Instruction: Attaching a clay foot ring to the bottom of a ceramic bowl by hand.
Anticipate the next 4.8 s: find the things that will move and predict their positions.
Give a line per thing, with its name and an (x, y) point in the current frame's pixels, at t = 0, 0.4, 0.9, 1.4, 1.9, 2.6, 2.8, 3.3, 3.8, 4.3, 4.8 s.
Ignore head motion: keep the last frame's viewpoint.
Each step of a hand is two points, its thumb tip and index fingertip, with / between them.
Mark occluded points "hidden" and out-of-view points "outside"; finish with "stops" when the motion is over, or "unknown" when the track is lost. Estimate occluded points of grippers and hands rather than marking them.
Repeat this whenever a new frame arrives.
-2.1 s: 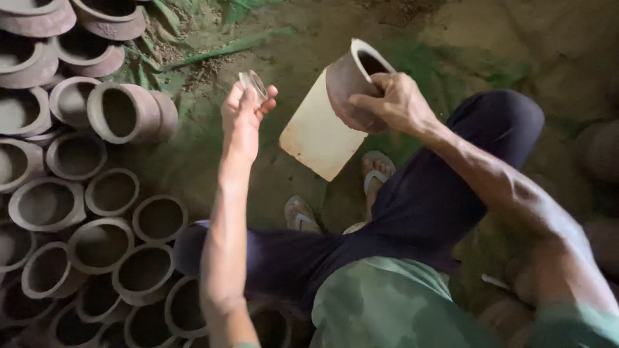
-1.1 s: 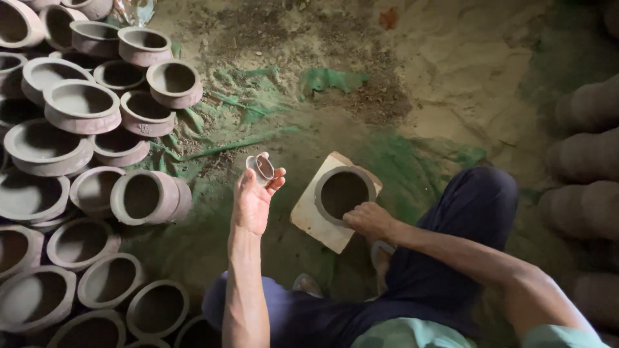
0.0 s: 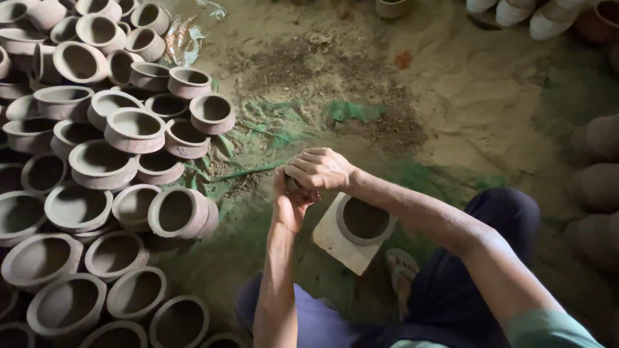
small metal ring tool: (294, 182) (296, 182) (280, 176) (280, 173) (288, 181) (285, 179) (286, 181) (286, 176) (282, 175) stops
left hand: (274, 171)/(304, 173) (278, 169)/(305, 174) (264, 170)/(284, 172) (257, 171)/(289, 169) (268, 171)/(293, 172) (262, 169)/(285, 166) (265, 168)/(291, 166) (270, 168)/(287, 164) (263, 169)/(280, 161) (269, 168)/(280, 162) (276, 170)/(280, 161)
right hand: (299, 178)/(287, 165) (302, 178)/(289, 164) (312, 154)/(295, 139) (314, 140)/(310, 132) (292, 175)/(281, 164) (288, 181)/(270, 158) (291, 174)/(274, 163) (289, 174)/(274, 160) (283, 175)/(277, 158) (284, 169)/(282, 158) (288, 166)/(287, 157)

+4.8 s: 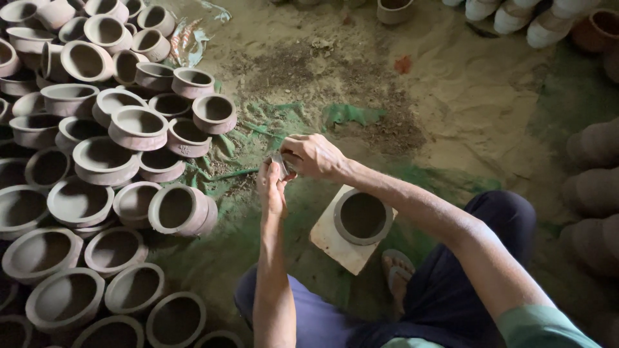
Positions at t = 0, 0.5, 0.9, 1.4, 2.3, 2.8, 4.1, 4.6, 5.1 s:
left hand: (273, 165)/(278, 156) (276, 168)/(279, 152) (281, 168)/(272, 149) (282, 167)/(263, 145) (285, 169)/(273, 148) (295, 173)/(270, 148) (272, 173)/(282, 152) (287, 173)/(273, 147) (284, 170)/(277, 148)
right hand: (285, 160)/(285, 152) (282, 157)/(281, 148) (284, 154)/(283, 147) (296, 146)/(302, 143) (281, 157)/(283, 148) (291, 155)/(291, 153) (289, 163)/(278, 150) (284, 155)/(288, 148) (281, 158)/(282, 147)

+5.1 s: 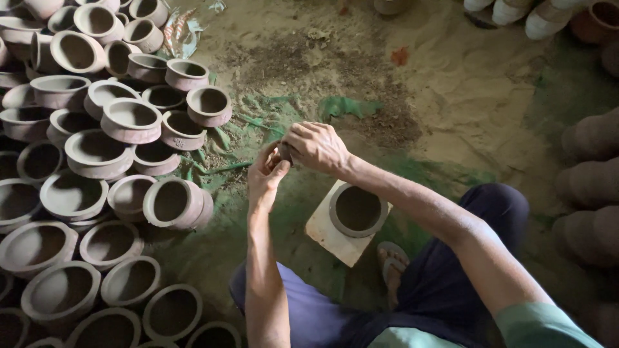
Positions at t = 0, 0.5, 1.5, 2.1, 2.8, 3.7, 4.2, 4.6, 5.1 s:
small metal ring tool: (283, 153) (281, 156) (272, 163) (275, 163) (268, 168) (279, 168) (282, 165) (276, 165) (261, 167)
left hand: (287, 163)/(281, 140) (289, 167)/(276, 143) (270, 182)/(263, 148) (276, 176)/(268, 149) (256, 174)/(270, 161) (276, 173)/(278, 157) (292, 179)/(271, 152) (285, 177)/(269, 152) (257, 186)/(252, 151)
right hand: (285, 151)/(286, 140) (285, 156)/(282, 146) (304, 140)/(296, 128) (281, 159)/(284, 153) (305, 145)/(301, 129) (275, 162)/(279, 156) (282, 160)/(287, 161) (291, 164)/(290, 168) (292, 157)/(288, 148)

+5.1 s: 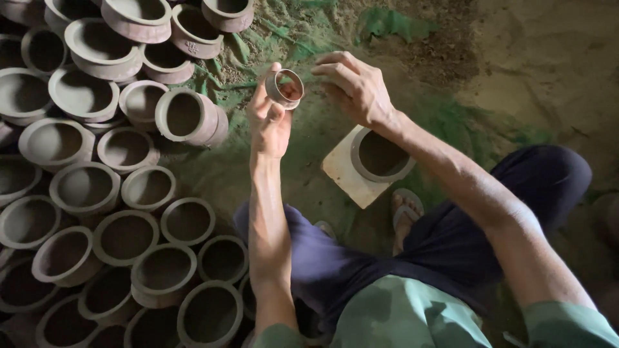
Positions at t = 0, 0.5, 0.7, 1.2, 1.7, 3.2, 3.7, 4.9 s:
small metal ring tool: (285, 87) (291, 87) (297, 87) (287, 89) (307, 96) (286, 84) (286, 87) (295, 91)
left hand: (279, 111)/(276, 65) (292, 110)/(283, 68) (309, 109)/(287, 69) (280, 110)/(279, 68) (313, 118)/(295, 77) (289, 93)/(274, 71) (290, 96)/(274, 73) (293, 95)/(285, 73)
right hand: (325, 79)/(321, 66) (308, 108)/(307, 97) (310, 105)/(311, 101) (339, 80)/(332, 81) (317, 96)/(318, 109) (351, 175)/(350, 143) (358, 185)/(353, 151) (381, 181)/(377, 174)

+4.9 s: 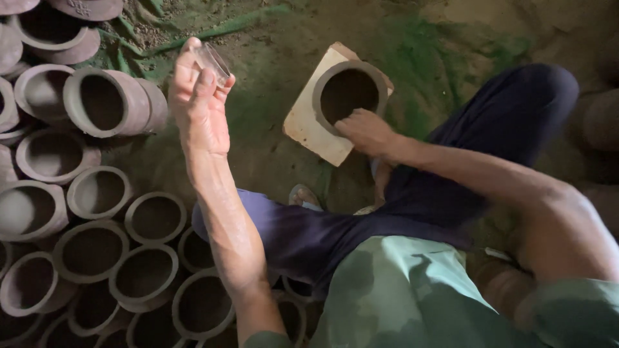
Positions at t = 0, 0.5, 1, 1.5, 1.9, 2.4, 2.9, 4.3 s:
grey clay pot: (350, 97) (349, 83) (346, 87) stops
small metal ring tool: (212, 64) (294, 76) (309, 123) (307, 99) (316, 65) (322, 137) (226, 97) (315, 123)
left hand: (207, 74)/(193, 40) (300, 82)/(292, 65) (315, 121)/(307, 113) (313, 93)/(310, 87) (330, 66)/(324, 60) (330, 131)/(319, 124) (240, 103)/(219, 84) (320, 120)/(313, 113)
right hand: (352, 136)/(346, 130) (329, 138)/(335, 118) (332, 129)/(338, 121) (332, 129)/(339, 122) (333, 129)/(340, 122) (336, 126)/(336, 118) (330, 140)/(309, 108) (331, 133)/(343, 123)

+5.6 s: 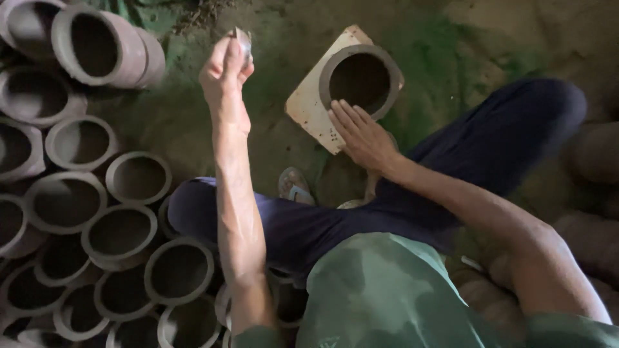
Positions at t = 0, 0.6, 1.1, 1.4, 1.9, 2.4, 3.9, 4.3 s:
grey clay pot: (360, 83) (350, 82) (349, 82) (345, 83) (348, 81) (354, 83) (323, 107) (323, 107)
small metal ring tool: (241, 45) (297, 92) (323, 132) (281, 120) (307, 106) (337, 43) (231, 58) (241, 80)
left hand: (240, 47)/(246, 37) (295, 85)/(299, 78) (329, 127)/(327, 121) (280, 119)/(280, 112) (310, 103)/(303, 96) (351, 42)/(344, 39) (200, 48)/(248, 42) (209, 47)/(250, 53)
right hand: (341, 147)/(332, 111) (336, 139)/(336, 105) (342, 121)/(343, 115) (356, 124)/(349, 118) (325, 123)/(337, 114) (330, 122)/(339, 116) (244, 69)/(219, 32) (229, 62)/(210, 50)

